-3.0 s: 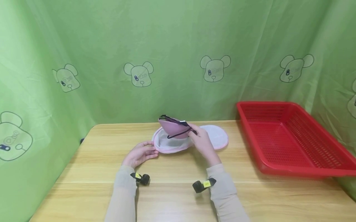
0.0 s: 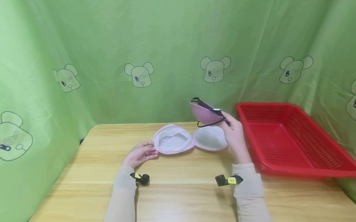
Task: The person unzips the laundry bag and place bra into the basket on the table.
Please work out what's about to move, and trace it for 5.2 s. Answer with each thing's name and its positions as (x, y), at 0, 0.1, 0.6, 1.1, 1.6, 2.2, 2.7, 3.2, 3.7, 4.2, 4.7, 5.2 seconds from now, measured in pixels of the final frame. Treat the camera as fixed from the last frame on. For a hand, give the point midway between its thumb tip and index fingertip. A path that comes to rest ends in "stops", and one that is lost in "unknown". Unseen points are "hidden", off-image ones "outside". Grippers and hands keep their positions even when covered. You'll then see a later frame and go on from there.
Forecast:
pink bra with black straps: (206, 113) (210, 112) (223, 109) (235, 108) (242, 105) (252, 100) (259, 95) (264, 92) (267, 88) (270, 87) (275, 88) (278, 93)
right hand: (227, 116) (230, 115) (243, 112) (254, 110) (263, 109) (272, 104) (280, 97) (284, 92) (288, 85) (289, 83) (294, 84) (293, 86)

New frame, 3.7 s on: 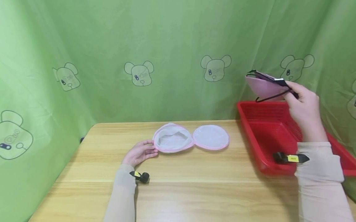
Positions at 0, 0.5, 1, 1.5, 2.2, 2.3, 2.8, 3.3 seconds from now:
pink bra with black straps: (268, 87) (270, 86) (275, 87) (278, 92) (278, 103) (277, 105) (275, 111) (272, 118)
right hand: (289, 85) (290, 82) (295, 83) (294, 86) (290, 96) (288, 98) (288, 103) (283, 109)

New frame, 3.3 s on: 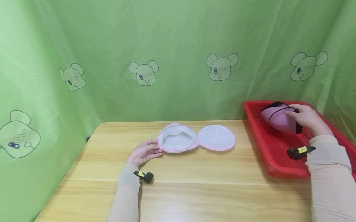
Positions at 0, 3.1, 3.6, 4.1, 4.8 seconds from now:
pink bra with black straps: (281, 118) hidden (288, 136) stops

